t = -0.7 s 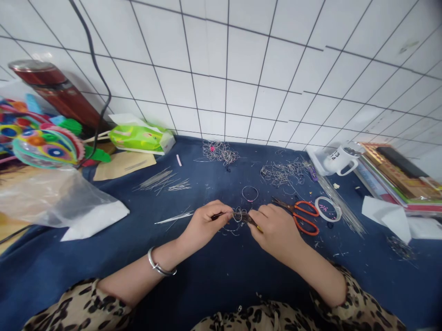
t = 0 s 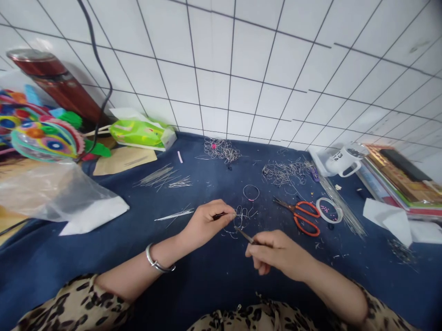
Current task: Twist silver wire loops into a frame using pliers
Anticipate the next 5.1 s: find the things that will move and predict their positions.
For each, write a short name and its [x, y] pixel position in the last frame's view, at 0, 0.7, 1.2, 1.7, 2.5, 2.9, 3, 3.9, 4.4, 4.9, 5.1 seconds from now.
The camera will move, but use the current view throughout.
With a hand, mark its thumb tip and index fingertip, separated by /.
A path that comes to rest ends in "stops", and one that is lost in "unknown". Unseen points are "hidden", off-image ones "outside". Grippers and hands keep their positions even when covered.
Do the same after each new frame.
dark pliers with yellow handles: [253, 242] [251, 236] [253, 238] [256, 241] [255, 232] [251, 222] stops
left hand: [233, 215]/[236, 219] [234, 220]/[240, 223] [235, 221]/[242, 221] [235, 221]/[245, 223] [234, 220]/[242, 214] [232, 215]/[238, 208] [232, 214]/[238, 207] [233, 214]/[239, 211] stops
right hand: [252, 246]/[251, 257] [250, 241]/[248, 250] [251, 242]/[251, 252] [251, 242]/[248, 253] [256, 235]/[258, 235] [253, 227]/[256, 226] stops

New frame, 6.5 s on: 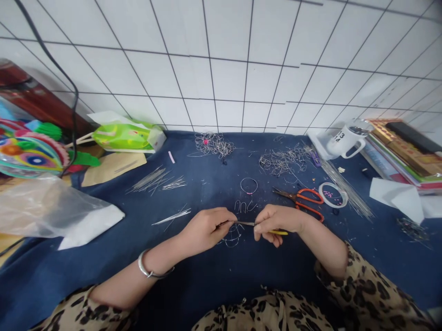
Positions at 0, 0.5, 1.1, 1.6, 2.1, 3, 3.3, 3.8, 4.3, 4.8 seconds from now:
dark pliers with yellow handles: [261, 227] [257, 209] [249, 203] [250, 201] [246, 199] [251, 210] [249, 213] stops
silver wire ring frame with petal loops: [231, 234] [229, 234] [234, 229] [241, 236] [236, 232] [230, 222] [230, 226] [229, 228] [229, 226] [228, 222]
left hand: [230, 222]/[240, 222] [230, 217]/[234, 223] [234, 215]/[239, 218] [240, 222]/[245, 222] [236, 219]/[238, 223] [226, 212]/[231, 216] [227, 214]/[231, 220] [227, 218]/[231, 224] [227, 216]/[230, 222] [226, 219]/[232, 215]
right hand: [257, 231]/[257, 240] [252, 218]/[254, 221] [244, 210]/[246, 215] [246, 209]/[246, 213] [242, 204]/[243, 209] [252, 213]/[252, 213] [250, 215]/[250, 213] [251, 213]/[246, 206] [252, 214]/[249, 210] [251, 217]/[252, 218]

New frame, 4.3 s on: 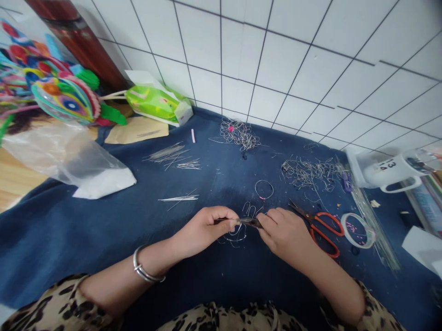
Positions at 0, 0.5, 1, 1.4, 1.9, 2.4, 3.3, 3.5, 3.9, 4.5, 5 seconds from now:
silver wire ring frame with petal loops: [234, 232] [234, 228] [233, 225] [232, 225] [231, 221] [230, 220] [237, 229] [237, 235] [240, 241] [242, 247] [239, 244]
left hand: [236, 222]/[237, 229] [234, 225]/[241, 222] [236, 222]/[241, 221] [236, 220]/[238, 220] [235, 223]/[232, 224] [235, 220]/[230, 221] [239, 230]/[233, 230] [242, 236]/[235, 235] [242, 234]/[241, 235] [241, 237]/[245, 243] [239, 233]/[243, 239]
right hand: [261, 227]/[260, 220] [260, 230]/[260, 230] [260, 229]/[261, 231] [259, 232]/[261, 235] [258, 233]/[261, 238] [257, 232]/[259, 235] [258, 224]/[255, 220] [252, 232]/[252, 236] [254, 229]/[260, 235] [254, 228]/[266, 237] [255, 230]/[257, 230]

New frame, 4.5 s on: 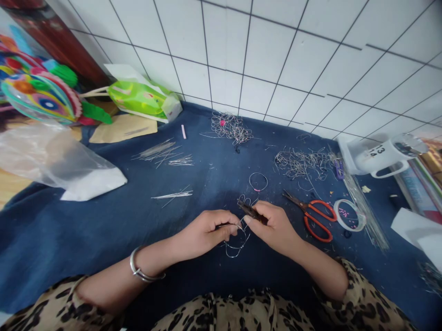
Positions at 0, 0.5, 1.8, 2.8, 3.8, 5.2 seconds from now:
silver wire ring frame with petal loops: [237, 236] [234, 234] [235, 234] [231, 224] stops
left hand: [235, 227]/[240, 233] [234, 223]/[238, 229] [234, 223]/[239, 230] [228, 214]/[233, 221] [227, 213]/[233, 221] [229, 209]/[233, 215]
right hand: [248, 218]/[260, 225] [249, 219]/[251, 220] [250, 223]/[256, 228] [259, 217]/[258, 215] [259, 215]/[257, 207] [256, 211]/[252, 203]

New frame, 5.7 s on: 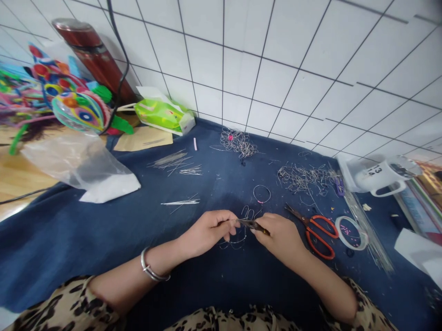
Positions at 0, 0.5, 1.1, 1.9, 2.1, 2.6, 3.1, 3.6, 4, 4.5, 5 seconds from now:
silver wire ring frame with petal loops: [235, 233] [234, 236] [233, 240] [234, 241] [235, 241] [232, 244] stops
left hand: [235, 223]/[240, 228] [234, 225]/[239, 232] [234, 226]/[237, 234] [237, 226]/[240, 235] [236, 228]/[238, 237] [233, 229]/[235, 239] [235, 230]/[236, 241] [234, 230]/[237, 241] [233, 230]/[237, 239] [234, 229]/[238, 238] [235, 227]/[239, 235]
right hand: [257, 228]/[260, 233] [259, 228]/[260, 227] [263, 227]/[259, 220] [258, 231]/[263, 235] [257, 235]/[263, 240] [262, 234]/[263, 231] [261, 231]/[261, 229] [263, 233]/[261, 229] [266, 233]/[261, 227] [266, 232]/[261, 228] [263, 232]/[262, 233]

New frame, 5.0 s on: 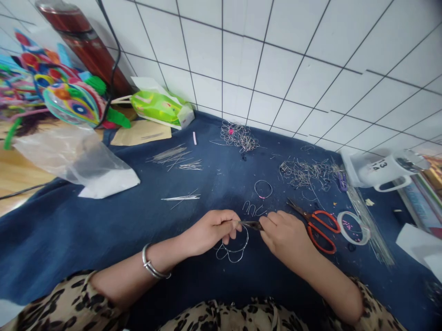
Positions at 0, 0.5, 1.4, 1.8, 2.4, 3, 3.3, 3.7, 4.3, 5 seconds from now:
right hand: [265, 227]/[264, 228] [259, 232]/[266, 240] [264, 230]/[267, 233] [267, 231]/[268, 233] [267, 231]/[269, 236] [265, 228]/[268, 233] [263, 233]/[267, 240] [264, 233]/[267, 238] [266, 229]/[268, 233] [259, 235]/[262, 239]

